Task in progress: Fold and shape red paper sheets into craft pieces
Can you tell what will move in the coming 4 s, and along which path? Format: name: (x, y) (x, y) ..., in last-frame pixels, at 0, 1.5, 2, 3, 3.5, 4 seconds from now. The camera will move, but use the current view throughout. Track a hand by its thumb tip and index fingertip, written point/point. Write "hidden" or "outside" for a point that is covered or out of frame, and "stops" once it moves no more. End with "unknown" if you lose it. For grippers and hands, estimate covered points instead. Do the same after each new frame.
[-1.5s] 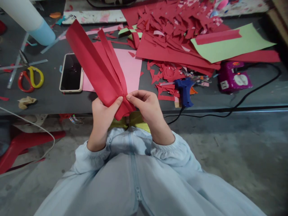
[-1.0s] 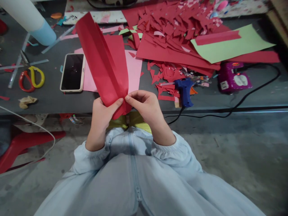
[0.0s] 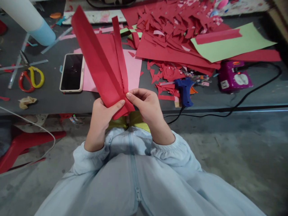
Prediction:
red paper sheet: (102, 66) (97, 64) (95, 60) (92, 59) (94, 61) (90, 70)
narrow red paper strip: (121, 57) (117, 57) (118, 59) (122, 82) (120, 79) (124, 81)
left hand: (125, 100)/(119, 96) (124, 100)/(116, 96) (122, 98)/(114, 98) (122, 99)/(113, 95) (121, 98)/(112, 96) (115, 95)/(103, 90)
right hand: (125, 95)/(126, 97) (124, 98)/(127, 101) (124, 99)/(127, 101) (126, 96)/(128, 99) (124, 99)/(128, 96) (136, 98)/(139, 86)

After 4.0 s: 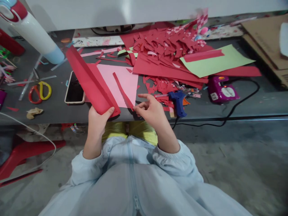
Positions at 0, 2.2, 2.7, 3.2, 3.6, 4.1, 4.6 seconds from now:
red paper sheet: (94, 86) (119, 92) (122, 114) (124, 118) (125, 120) stops
right hand: (134, 109)/(137, 98) (153, 81)/(143, 77) (138, 96)/(135, 97) (135, 99)/(130, 101) (132, 105)/(125, 104) (134, 108)/(125, 105) (134, 109)/(126, 107)

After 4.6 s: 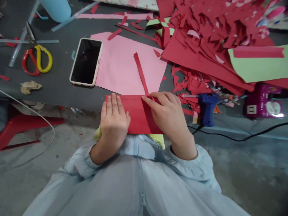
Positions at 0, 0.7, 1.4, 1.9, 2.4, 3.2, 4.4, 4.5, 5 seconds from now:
red paper sheet: (136, 115) (135, 114) (146, 113) (148, 114) (143, 113) (138, 114) stops
left hand: (126, 113)/(120, 97) (129, 110)/(132, 96) (127, 110)/(130, 95) (140, 109)/(147, 95) (120, 110)/(120, 95) (114, 111)/(114, 95) (113, 107)/(110, 94) (115, 104)/(111, 93) (119, 93)/(119, 94)
right hand: (152, 104)/(142, 98) (142, 105)/(135, 95) (171, 110)/(164, 95) (168, 109)/(165, 94) (169, 110)/(165, 95) (165, 109)/(160, 95) (171, 108)/(166, 94) (169, 106)/(165, 94) (156, 95)/(154, 93)

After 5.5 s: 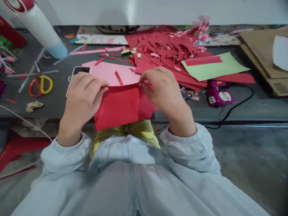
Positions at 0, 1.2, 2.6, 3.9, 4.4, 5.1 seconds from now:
red paper sheet: (124, 105) (124, 97) (124, 97) (125, 97) (125, 97) (126, 95)
left hand: (106, 88)/(107, 85) (111, 113)/(113, 112) (115, 129)/(114, 117) (120, 126)/(118, 114) (122, 125)/(120, 111) (133, 123)/(132, 110)
right hand: (142, 83)/(137, 84) (139, 107)/(134, 107) (119, 111)/(121, 114) (130, 110)/(134, 112) (136, 108)/(142, 111) (140, 106)/(145, 110)

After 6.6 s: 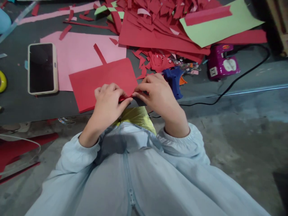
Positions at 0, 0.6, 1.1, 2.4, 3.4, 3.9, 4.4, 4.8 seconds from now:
red paper sheet: (104, 82) (105, 81) (105, 84) (106, 85) (104, 86) (100, 81) (97, 79) (103, 83)
left hand: (128, 97)/(124, 99) (123, 99)/(123, 94) (130, 112)/(131, 97) (100, 122)/(93, 109) (93, 110)/(95, 103) (87, 100)/(89, 103) (78, 97)/(80, 96) (84, 116)/(82, 107)
right hand: (134, 92)/(134, 94) (133, 91)/(137, 94) (148, 96)/(140, 89) (145, 110)/(139, 96) (131, 102)/(134, 98) (110, 91)/(112, 94) (113, 86)/(114, 91) (117, 98)/(112, 96)

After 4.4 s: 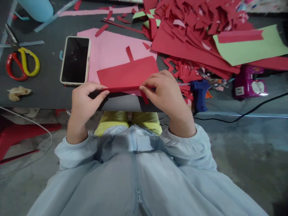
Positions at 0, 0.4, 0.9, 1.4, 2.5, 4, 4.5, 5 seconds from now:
red paper sheet: (128, 76) (133, 81) (133, 83) (133, 82) (132, 81) hidden (145, 142) (145, 139)
left hand: (107, 91)/(107, 90) (107, 111)/(105, 101) (117, 122)/(118, 106) (119, 121)/(116, 106) (116, 118)/(114, 105) unknown
right hand: (141, 86)/(140, 91) (143, 98)/(135, 95) (143, 104)/(138, 94) (133, 116)/(122, 106) (179, 99)/(168, 89) (187, 99)/(174, 91) (151, 104)/(145, 104) (152, 104)/(148, 102)

